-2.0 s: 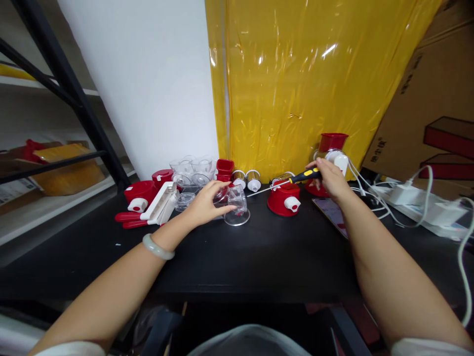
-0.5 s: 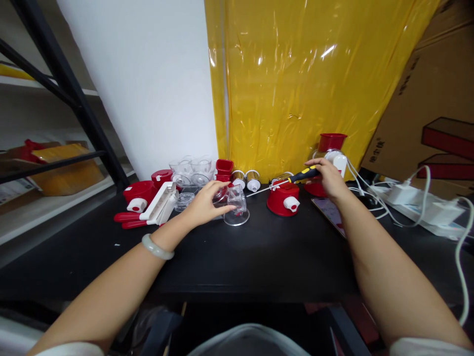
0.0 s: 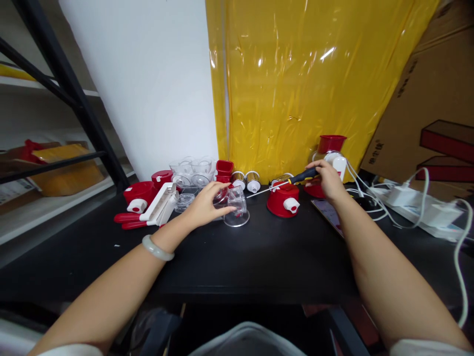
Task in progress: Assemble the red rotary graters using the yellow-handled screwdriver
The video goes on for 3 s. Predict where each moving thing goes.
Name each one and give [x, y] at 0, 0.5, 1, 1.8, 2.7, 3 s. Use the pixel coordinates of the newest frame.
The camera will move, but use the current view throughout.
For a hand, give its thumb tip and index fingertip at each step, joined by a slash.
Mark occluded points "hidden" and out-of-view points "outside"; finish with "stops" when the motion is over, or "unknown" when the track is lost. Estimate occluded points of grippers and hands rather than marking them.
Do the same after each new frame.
yellow and black screwdriver: [293, 180] [308, 172] [273, 207] [263, 224] [245, 238] [245, 238]
clear plastic grater housing: [233, 206] [229, 199] [213, 187] [219, 188] [236, 187] [273, 164]
left hand: [234, 208]/[232, 185] [230, 202]/[224, 175] [207, 173]/[197, 157] [200, 171]/[220, 178] [227, 184]/[246, 189] [235, 192]/[239, 189]
right hand: [314, 164]/[309, 168] [346, 155]/[334, 162] [288, 206]/[290, 202] [274, 248]/[270, 236] [251, 203]/[238, 174] [285, 161]/[267, 139]

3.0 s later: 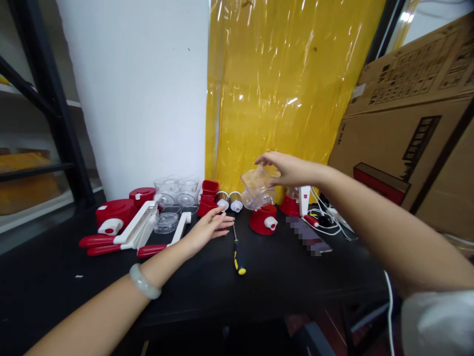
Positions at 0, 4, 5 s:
clear plastic grater housing: [258, 188] [262, 196] [264, 196]
left hand: [226, 212]/[228, 209] [238, 226]/[238, 201] [250, 223]/[245, 196]
right hand: [268, 186]/[254, 168] [273, 198]/[275, 189] [279, 193]/[283, 188]

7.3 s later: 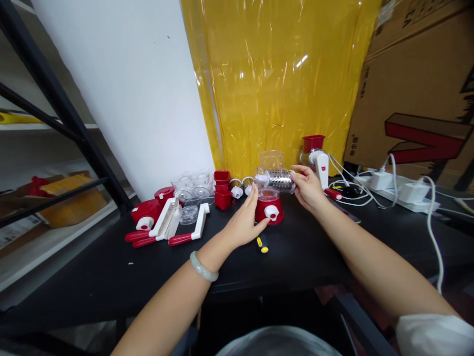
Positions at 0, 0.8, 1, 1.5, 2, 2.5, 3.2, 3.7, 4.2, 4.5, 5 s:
white crank with red grip: [195, 232] [195, 232] [195, 232] [195, 232] [195, 232] [195, 232] [203, 223] [230, 183] [241, 186] [241, 186] [246, 188]
left hand: [268, 220]/[259, 186] [268, 220]/[259, 186] [268, 220]/[259, 186] [259, 208]/[255, 185] [259, 209]/[256, 186] [240, 195]/[233, 177] [212, 222]/[206, 216] [230, 194]/[223, 184] [240, 194]/[234, 187] [241, 195]/[236, 184] [247, 197]/[243, 178]
right hand: [290, 173]/[294, 168] [289, 173]/[293, 169] [286, 176]/[291, 169] [283, 181]/[287, 168] stops

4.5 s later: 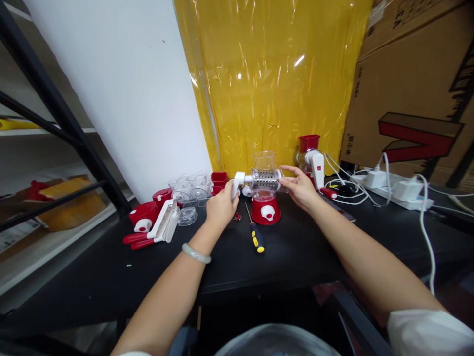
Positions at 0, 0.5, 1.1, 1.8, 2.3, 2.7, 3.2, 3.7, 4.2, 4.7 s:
clear plastic grater housing: [266, 175] [266, 175] [268, 175] [267, 176] [270, 174] [277, 172] [278, 172] [278, 172] [272, 176] [272, 174]
perforated steel grater drum: [266, 179] [266, 179] [268, 178] [267, 180] [270, 178] [279, 175] [280, 175] [279, 175] [274, 180] [274, 178]
white crank with red grip: [236, 186] [240, 188] [241, 188] [243, 188] [246, 190] [250, 193] [252, 193] [257, 197] [261, 168] [242, 170]
right hand: [279, 179]/[282, 168] [279, 180]/[281, 166] [280, 180]/[279, 168] [280, 180]/[278, 167] [282, 176]/[281, 165] [288, 170]/[292, 163] [290, 169]/[294, 163] [290, 169]/[293, 165] [286, 171]/[288, 166] [286, 171]/[288, 166]

